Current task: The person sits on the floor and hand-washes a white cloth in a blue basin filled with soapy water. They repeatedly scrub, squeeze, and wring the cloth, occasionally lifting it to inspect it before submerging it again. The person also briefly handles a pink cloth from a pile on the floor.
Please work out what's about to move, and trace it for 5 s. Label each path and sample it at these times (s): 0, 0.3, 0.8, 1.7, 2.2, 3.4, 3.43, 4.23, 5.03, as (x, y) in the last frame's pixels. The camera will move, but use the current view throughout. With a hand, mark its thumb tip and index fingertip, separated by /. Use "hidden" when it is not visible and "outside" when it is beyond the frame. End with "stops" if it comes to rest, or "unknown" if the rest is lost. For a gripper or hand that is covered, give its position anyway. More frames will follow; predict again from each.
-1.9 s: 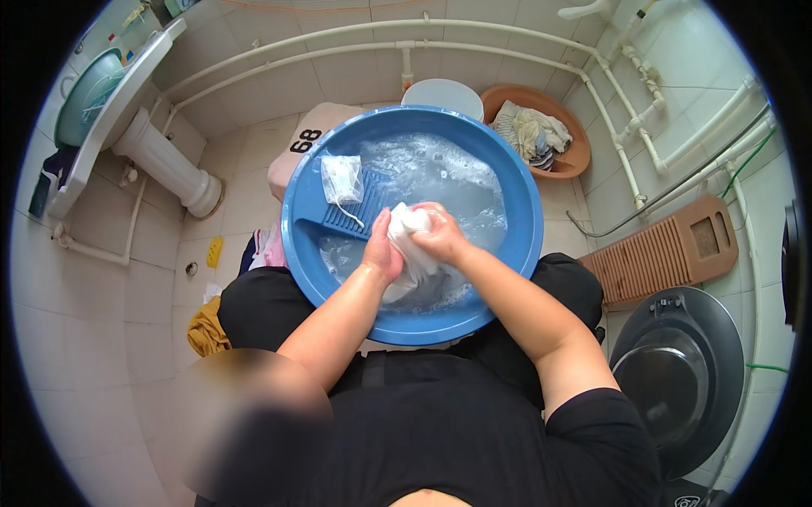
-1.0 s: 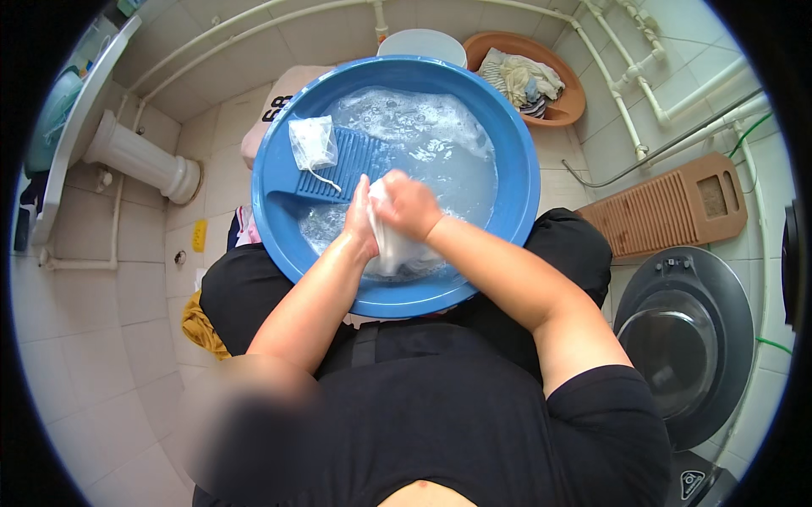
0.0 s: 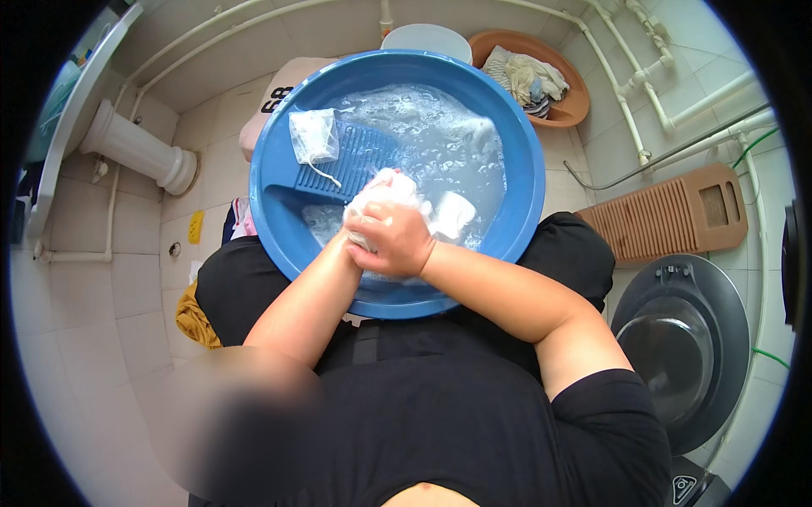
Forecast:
white cloth: (396, 198) (405, 231) (407, 203) (383, 214) (397, 203) (405, 214) (407, 214) (393, 212) (413, 209)
left hand: (376, 174)/(393, 176) (385, 179)/(403, 181) (363, 178)/(380, 169) (382, 178)/(400, 180) (358, 175)/(363, 165) (382, 188)/(382, 176) (382, 188)/(381, 176) (385, 177)/(410, 179) (371, 173)/(370, 167)
right hand: (354, 244)/(359, 230) (389, 186)/(393, 189) (429, 166)/(440, 163) (375, 207)/(384, 202) (429, 210)/(430, 196) (414, 216)/(418, 192) (415, 210)/(423, 191) (385, 188)/(394, 182) (418, 178)/(424, 172)

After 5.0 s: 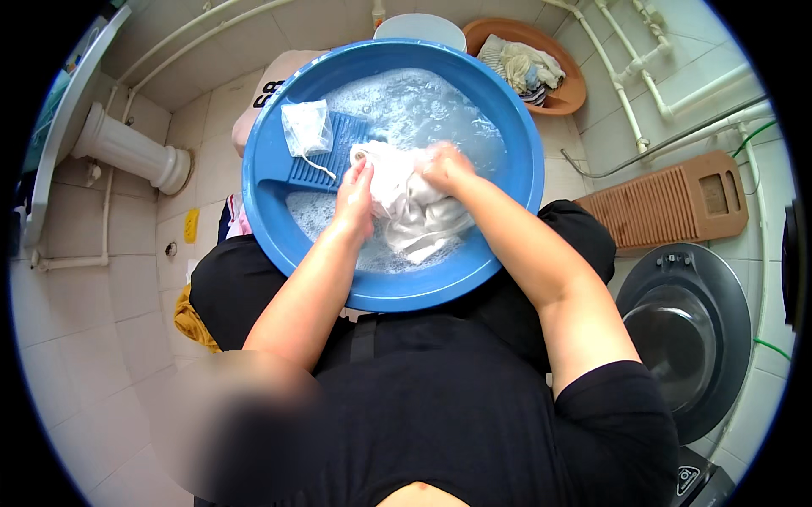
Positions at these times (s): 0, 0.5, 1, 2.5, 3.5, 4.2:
white cloth: (410, 200) (394, 222) (420, 209) (406, 196) (409, 203) (433, 199)
left hand: (367, 165)/(365, 158) (382, 168)/(398, 173) (415, 197)/(421, 195) (365, 165)/(385, 169) (370, 172)/(376, 172) (377, 174)/(393, 173)
right hand: (415, 169)/(421, 162) (376, 197)/(385, 191) (405, 157)/(423, 158) (358, 234)/(362, 225) (415, 171)/(428, 160) (369, 200)/(377, 197)

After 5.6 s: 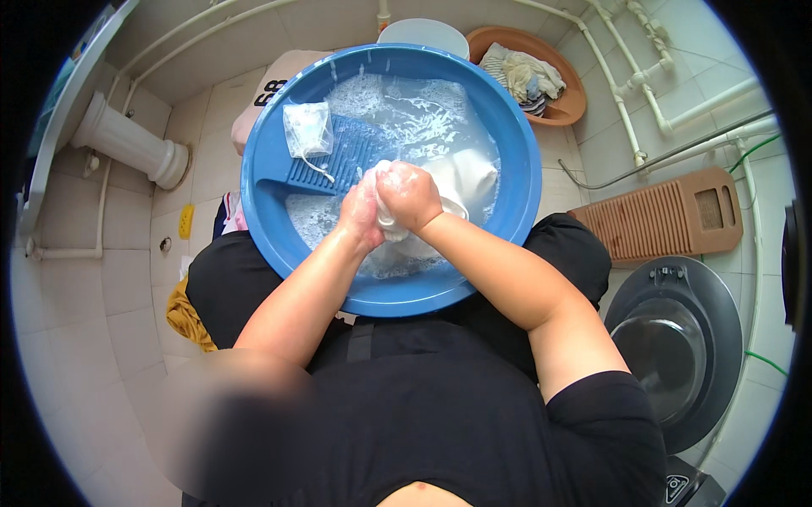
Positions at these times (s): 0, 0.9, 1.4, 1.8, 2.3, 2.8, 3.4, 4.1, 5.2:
white cloth: (429, 199) (406, 201) (426, 199) (412, 214) (419, 223) (420, 213) (403, 206) (395, 203) (396, 225)
left hand: (376, 169)/(394, 172) (360, 176)/(352, 167) (374, 177)/(392, 182) (370, 173)/(391, 178) (417, 231)/(392, 231) (415, 208)/(405, 202) (345, 163)/(375, 154) (378, 177)/(392, 173) (377, 179)/(391, 177)
right hand: (372, 188)/(381, 186) (410, 173)/(426, 164) (367, 210)/(378, 203) (363, 201)/(373, 195) (444, 201)/(446, 193) (434, 183)/(446, 155) (411, 180)/(413, 170) (390, 174)/(405, 161) (375, 185)/(386, 186)

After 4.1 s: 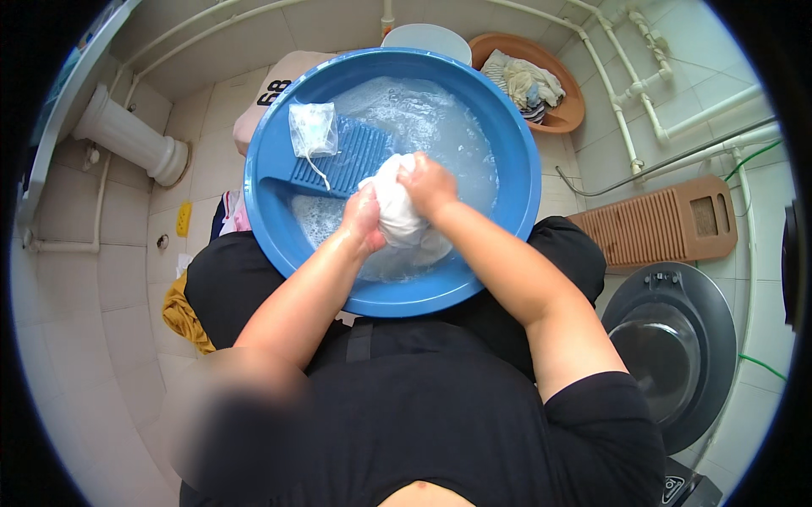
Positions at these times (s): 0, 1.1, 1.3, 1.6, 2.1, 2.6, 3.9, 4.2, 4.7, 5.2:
white cloth: (398, 205) (399, 227) (411, 216) (410, 220) (403, 211) (421, 217) (401, 228) (398, 230) (389, 202) (388, 195)
left hand: (383, 179)/(397, 175) (381, 180)/(396, 179) (384, 173)/(393, 175) (363, 170)/(362, 168) (370, 167)/(385, 169) (382, 181)/(398, 180) (384, 173)/(403, 175) (387, 171)/(409, 183) (357, 166)/(370, 164) (368, 182)/(387, 179)
right hand: (395, 176)/(410, 164) (381, 186)/(391, 187) (413, 159)/(424, 164) (420, 212)/(438, 192) (357, 245)/(346, 228) (364, 217)/(372, 212) (380, 189)/(387, 184) (378, 192)/(385, 183) (427, 203)/(430, 191) (355, 239)/(354, 214)

